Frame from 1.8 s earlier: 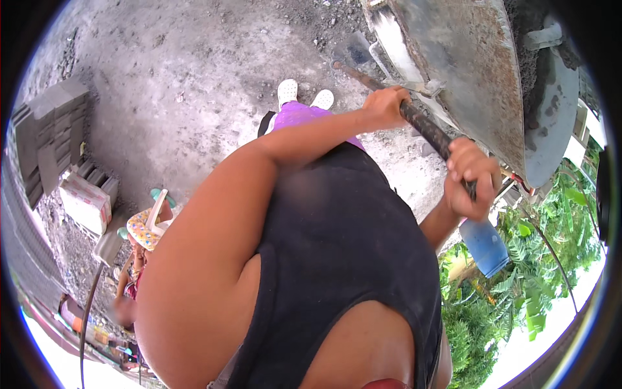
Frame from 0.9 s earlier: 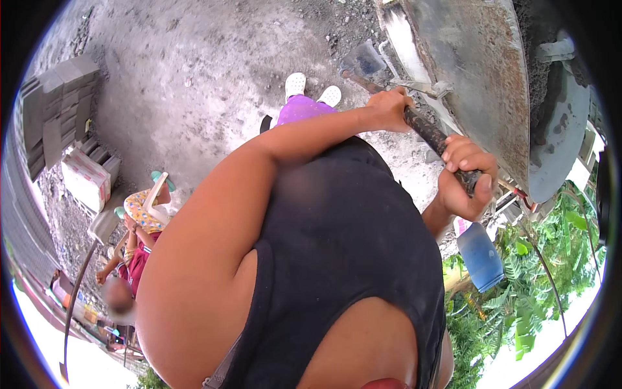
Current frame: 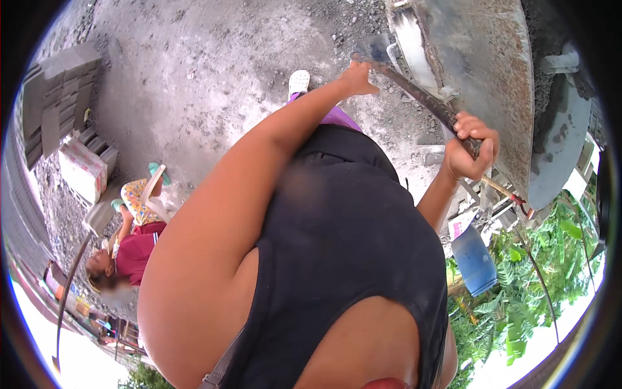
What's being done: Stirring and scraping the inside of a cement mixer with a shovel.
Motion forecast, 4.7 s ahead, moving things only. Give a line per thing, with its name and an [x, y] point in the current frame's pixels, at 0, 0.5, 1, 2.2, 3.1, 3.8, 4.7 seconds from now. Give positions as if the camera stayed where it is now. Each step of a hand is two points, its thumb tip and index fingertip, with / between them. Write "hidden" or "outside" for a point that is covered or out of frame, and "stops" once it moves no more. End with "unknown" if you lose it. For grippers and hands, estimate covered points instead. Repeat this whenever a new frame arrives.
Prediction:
long-handled metal hoe: [410, 88] [420, 108] [430, 126] [343, 139] [320, 242] [308, 260] [312, 254]
left hand: [379, 90]/[372, 62] [371, 85]/[367, 85] [254, 61]/[251, 67] [368, 133]/[374, 129] [322, 213]/[322, 196] [312, 245]/[305, 221] [312, 245]/[305, 215]
right hand: [485, 134]/[470, 127] [517, 177]/[504, 165] [522, 207]/[514, 193] [326, 162]/[336, 156] [321, 277]/[323, 266] [305, 295]/[305, 287] [307, 297]/[307, 286]

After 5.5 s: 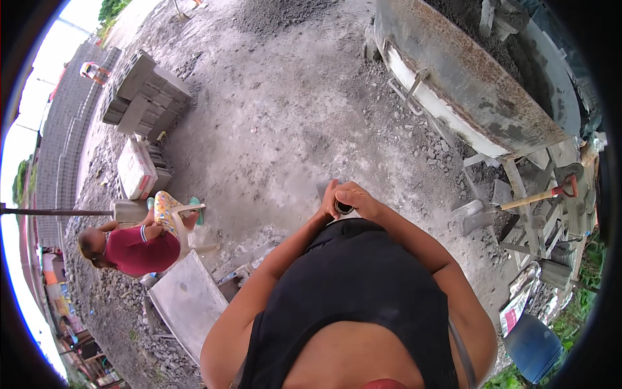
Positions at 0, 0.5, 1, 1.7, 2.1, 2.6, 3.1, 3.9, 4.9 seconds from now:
long-handled metal hoe: [342, 204] [336, 213] [333, 234] [341, 231] [344, 228] [347, 221] [338, 226] [340, 226] [336, 230]
left hand: [347, 204]/[347, 183] [346, 210]/[340, 191] [342, 209]/[336, 207] [346, 205]/[340, 205] [350, 204]/[342, 202] [351, 201]/[344, 198] [344, 200]/[339, 200] [348, 209]/[341, 202] [344, 217]/[337, 204]
right hand: [338, 193]/[337, 213] [328, 203]/[329, 221] [322, 231]/[327, 238] [330, 226]/[331, 235] [334, 219]/[335, 230] [336, 211]/[335, 224] [325, 219]/[326, 228] [325, 219]/[326, 229] [319, 228]/[319, 235]

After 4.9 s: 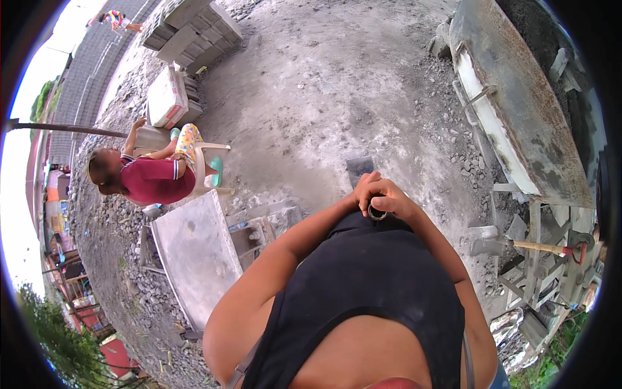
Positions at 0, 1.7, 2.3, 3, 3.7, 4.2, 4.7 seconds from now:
long-handled metal hoe: [375, 208] [382, 203] [371, 210] [343, 215] [334, 91] [360, 100] [348, 137]
left hand: [381, 197]/[376, 182] [384, 183]/[380, 179] [363, 171]/[364, 185] [302, 205]/[305, 213] [318, 178]/[327, 183] [330, 119]/[342, 122] [325, 143]/[343, 143]
right hand: [371, 201]/[364, 208] [376, 198]/[365, 207] [363, 204]/[358, 212] [339, 206]/[338, 214] [322, 103]/[326, 96] [340, 69]/[343, 63] [360, 134]/[356, 122]

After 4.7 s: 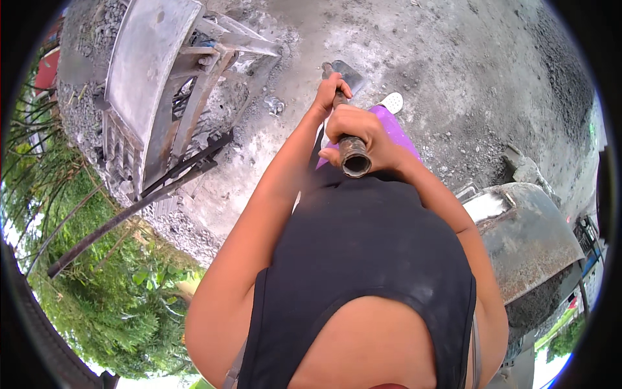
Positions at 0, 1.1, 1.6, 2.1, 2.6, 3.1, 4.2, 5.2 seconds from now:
long-handled metal hoe: [343, 109] [304, 171] [298, 192] [228, 180] [181, 198] [181, 178] [188, 165] [187, 165]
left hand: [338, 71]/[349, 91] [291, 136]/[312, 141] [273, 154]/[292, 149] [245, 162]/[250, 142] [217, 172]/[205, 160] [238, 155]/[221, 140] [222, 148]/[204, 131] [225, 165]/[209, 149]
right hand: [326, 152]/[341, 139] [286, 210]/[279, 208] [280, 220]/[273, 206] [195, 204]/[196, 201] [138, 259]/[137, 247] [171, 169]/[169, 170] [136, 189]/[137, 187] [119, 168]/[122, 166]

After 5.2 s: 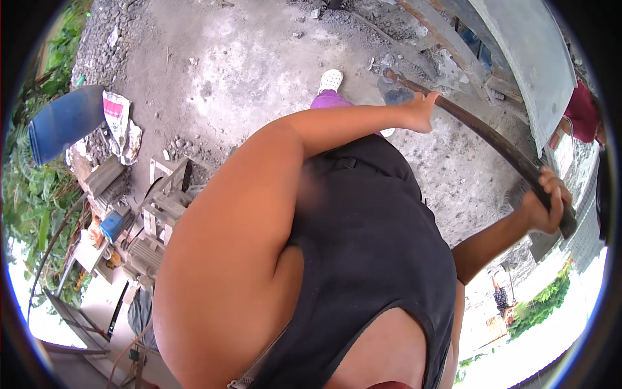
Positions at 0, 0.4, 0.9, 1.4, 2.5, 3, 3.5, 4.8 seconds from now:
long-handled metal hoe: [465, 117] [478, 128] [479, 140] [459, 130] [443, 107] [433, 107] [425, 106] [416, 90]
left hand: [422, 127]/[433, 91] [429, 140]/[446, 102] [452, 149]/[476, 116] [439, 142]/[445, 111] [425, 107]/[424, 83] [420, 109]/[423, 91] [368, 87]/[372, 83] [174, 45]/[180, 45]
right hand: [557, 197]/[555, 191] [572, 238]/[572, 230] [555, 219]/[555, 214] [491, 153]/[497, 153] [469, 117]/[475, 119] [494, 136]/[486, 137] [494, 128]/[482, 131] [512, 154]/[505, 147]

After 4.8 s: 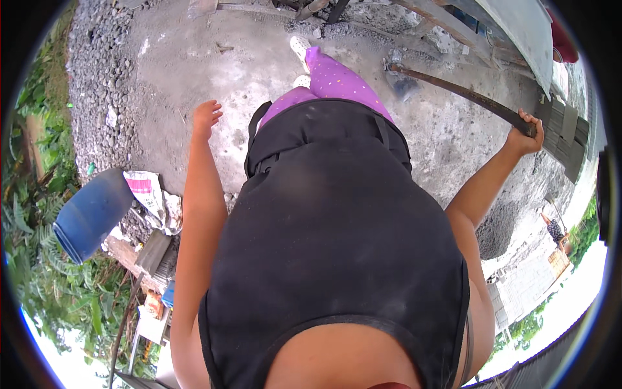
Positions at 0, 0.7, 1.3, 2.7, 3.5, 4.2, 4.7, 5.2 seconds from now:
long-handled metal hoe: [461, 91] [461, 92] [462, 93] [502, 172] [471, 196] [476, 227] [460, 190] [478, 235]
left hand: [211, 100]/[215, 99] [229, 125]/[232, 124] [248, 100]/[252, 96] [409, 102]/[411, 101] [444, 192]/[461, 168] [465, 239]/[480, 216] [424, 179]/[429, 157] [459, 249]/[479, 219]
right hand: [540, 122]/[534, 119] [539, 120]/[534, 118] [534, 118]/[529, 114] [524, 179]/[509, 166] [510, 252]/[502, 245] [518, 353]/[525, 332] [503, 219]/[500, 221] [519, 347]/[519, 342]

